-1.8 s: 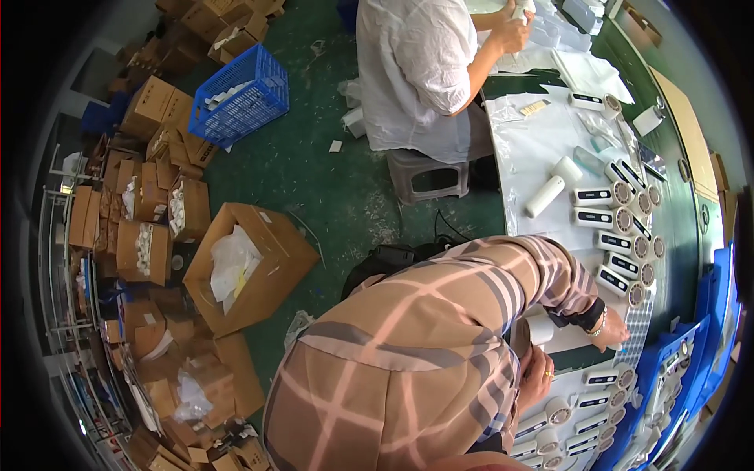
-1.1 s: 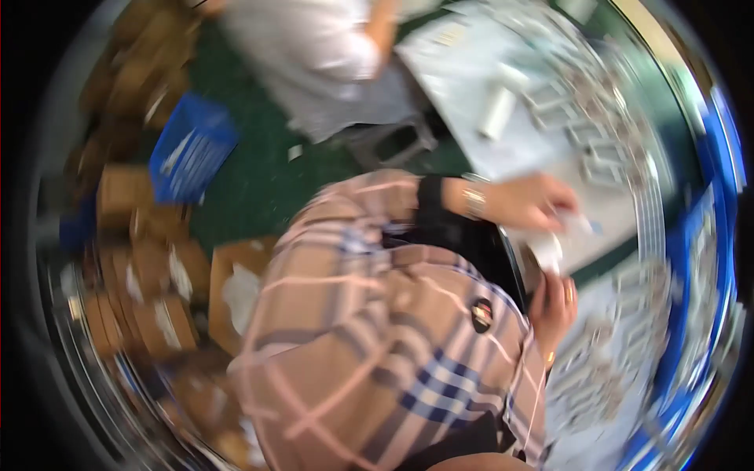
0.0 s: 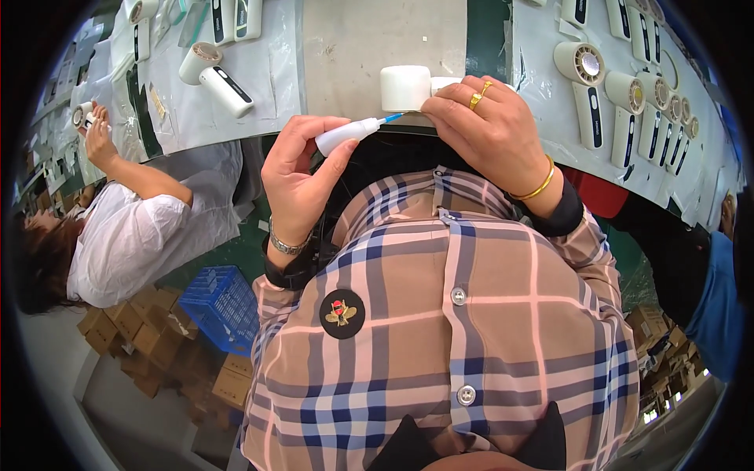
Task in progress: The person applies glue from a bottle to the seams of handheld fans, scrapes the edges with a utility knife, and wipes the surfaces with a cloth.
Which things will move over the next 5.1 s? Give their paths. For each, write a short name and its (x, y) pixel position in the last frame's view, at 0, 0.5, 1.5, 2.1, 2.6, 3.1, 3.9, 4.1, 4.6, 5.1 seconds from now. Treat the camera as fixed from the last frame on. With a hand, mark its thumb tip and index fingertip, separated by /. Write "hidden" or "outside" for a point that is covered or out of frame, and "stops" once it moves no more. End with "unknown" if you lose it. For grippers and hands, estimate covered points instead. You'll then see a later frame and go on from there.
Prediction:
white glue bottle with blue nozzle: (350, 133) (352, 137) (362, 148) (367, 151) (346, 142) (248, 192) (239, 202) (239, 198) (252, 184) (349, 144)
left hand: (349, 144)/(342, 124) (353, 147)/(344, 126) (367, 155)/(358, 135) (372, 158)/(366, 138) (349, 153)/(338, 134) (254, 196)/(243, 187) (244, 201)/(233, 199) (243, 199)/(233, 196) (250, 189)/(245, 176) (349, 153)/(340, 136)

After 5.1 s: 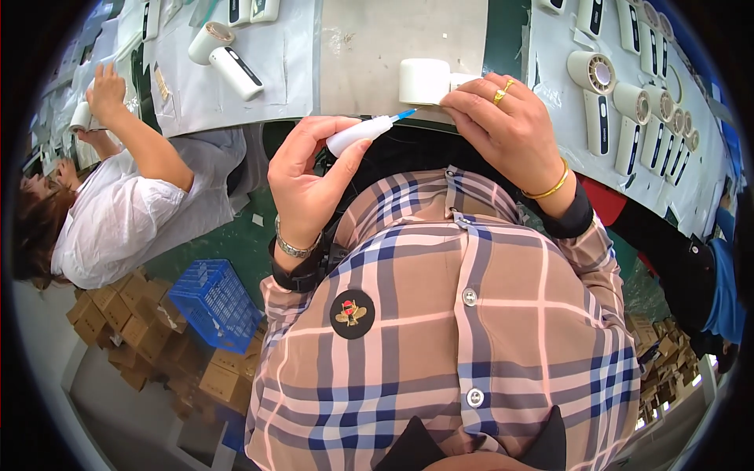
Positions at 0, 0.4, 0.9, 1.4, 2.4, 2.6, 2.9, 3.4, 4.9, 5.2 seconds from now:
white glue bottle with blue nozzle: (362, 133) (370, 131) (358, 132) (355, 92) (360, 77) (359, 78) (345, 69) (370, 44) (291, 63) (362, 79)
white handheld fan: (442, 84) (445, 84) (445, 77) (468, 91) (460, 90) (460, 93) (463, 94) (457, 82) (328, 30) (306, 29)
left hand: (361, 143)/(353, 124) (371, 141)/(361, 123) (357, 142)/(347, 127) (344, 97)/(345, 87) (354, 80)/(349, 71) (354, 81)/(349, 73) (343, 68)/(337, 61) (375, 61)/(360, 46) (295, 74)/(281, 65) (363, 88)/(356, 73)
right hand: (458, 109)/(454, 101) (456, 110)/(454, 101) (458, 111)/(455, 104) (440, 127)/(450, 123) (429, 122)/(438, 117) (428, 125)/(439, 119) (430, 126)/(439, 118) (445, 124)/(453, 119) (338, 51)/(354, 25) (452, 56)/(461, 38)

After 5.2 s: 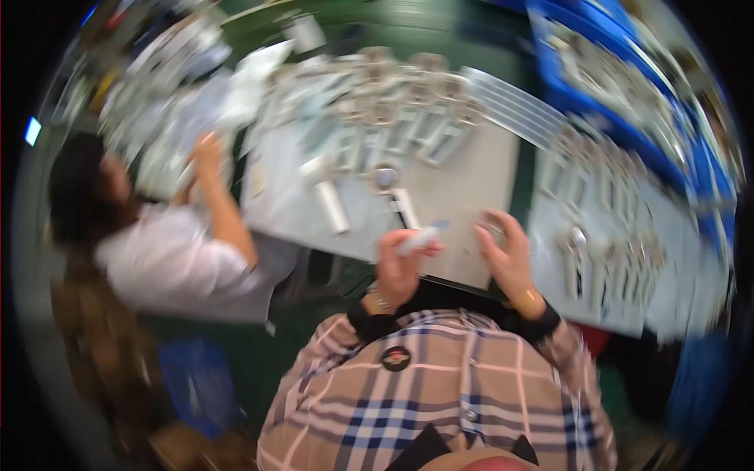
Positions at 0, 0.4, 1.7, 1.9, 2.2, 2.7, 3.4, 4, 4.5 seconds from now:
white glue bottle with blue nozzle: (418, 240) (407, 223) (436, 220) (434, 219) (435, 223) (438, 220) (436, 218) (436, 225) (435, 225)
small utility knife: hidden (517, 250) (524, 232) (524, 232) (522, 234) (525, 228) (520, 234) stops
left hand: (417, 247)/(415, 235) (410, 232)/(400, 222) (439, 231)/(423, 216) (438, 232)/(422, 216) (438, 235)/(422, 220) (440, 232)/(427, 216) (437, 230)/(422, 214) (438, 236)/(423, 218) (436, 236)/(422, 220)
right hand: (478, 232)/(486, 217) (506, 245)/(506, 236) (509, 228)/(510, 222) (510, 227)/(511, 223) (510, 229)/(510, 226) (512, 224)/(513, 222) (507, 227)/(507, 226) stops

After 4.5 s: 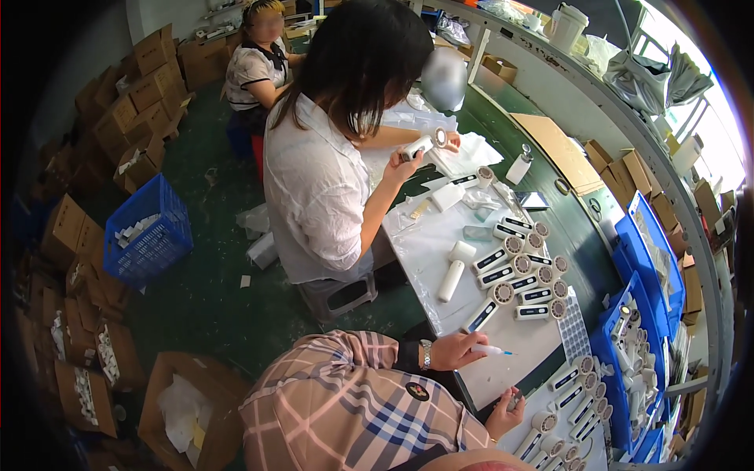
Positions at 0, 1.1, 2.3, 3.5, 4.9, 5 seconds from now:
white glue bottle with blue nozzle: (488, 350) (486, 349) (476, 332) (490, 343) (497, 351) (497, 351)
white handheld fan: (536, 433) (536, 433) (536, 433) (476, 385) (487, 381) (486, 381)
small utility knife: (514, 400) hidden (519, 414) hidden (497, 376) (497, 376)
left hand: (481, 356)/(484, 340) (481, 356)/(483, 340) (472, 338)/(477, 325) (489, 350)/(492, 338) (495, 360)/(496, 348) (495, 360)/(496, 348)

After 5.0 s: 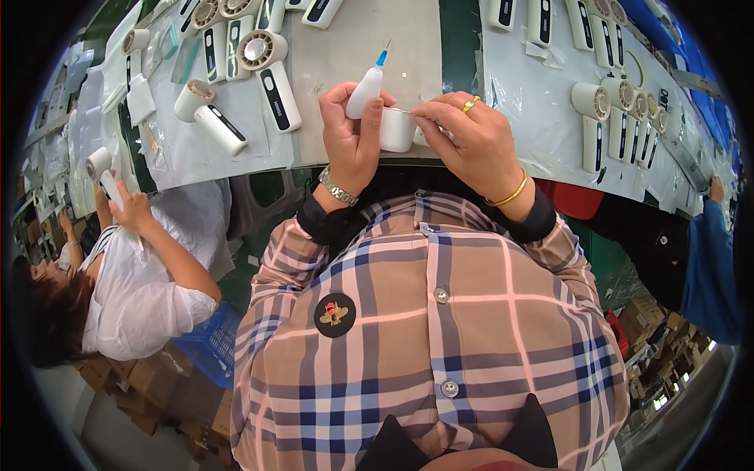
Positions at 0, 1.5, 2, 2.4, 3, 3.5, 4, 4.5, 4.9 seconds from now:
white glue bottle with blue nozzle: (366, 89) hidden (356, 85) (352, 85) (362, 91) stops
white handheld fan: (406, 132) (413, 134) (414, 132) (417, 127) (421, 121) (413, 112) (410, 127) (407, 131) (403, 130)
small utility knife: (408, 113) (425, 114) (447, 125) (437, 113) (464, 121) (441, 117) (446, 138) (455, 155) (417, 153)
right hand: (424, 121)/(422, 112) (429, 121)/(433, 111) (432, 153)/(443, 112) (445, 143)/(442, 110) (454, 129)/(448, 96) (446, 121)/(437, 92) (433, 135)/(431, 105) (439, 157)/(446, 130) (415, 156)/(416, 144)

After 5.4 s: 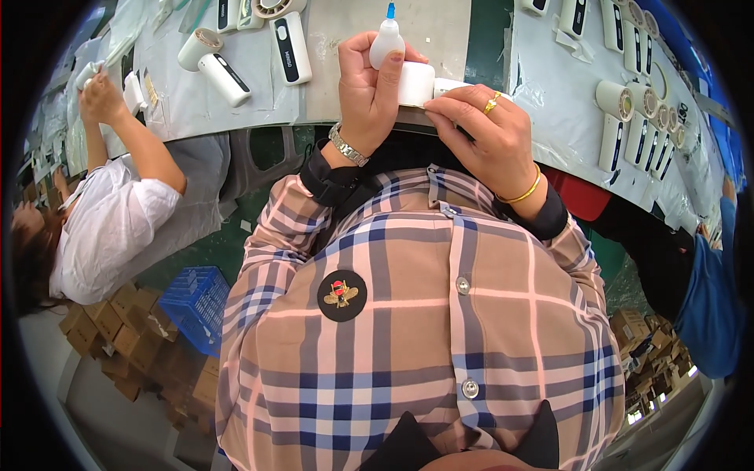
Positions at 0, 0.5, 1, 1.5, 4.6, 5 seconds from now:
white glue bottle with blue nozzle: (388, 42) (390, 44) (388, 44) (393, 44) (350, 139) (345, 132)
left hand: (401, 56)/(387, 40) (402, 56)/(390, 42) (401, 55)/(388, 42) (405, 58)/(392, 45) (353, 146)/(345, 133) (344, 140)/(343, 128)

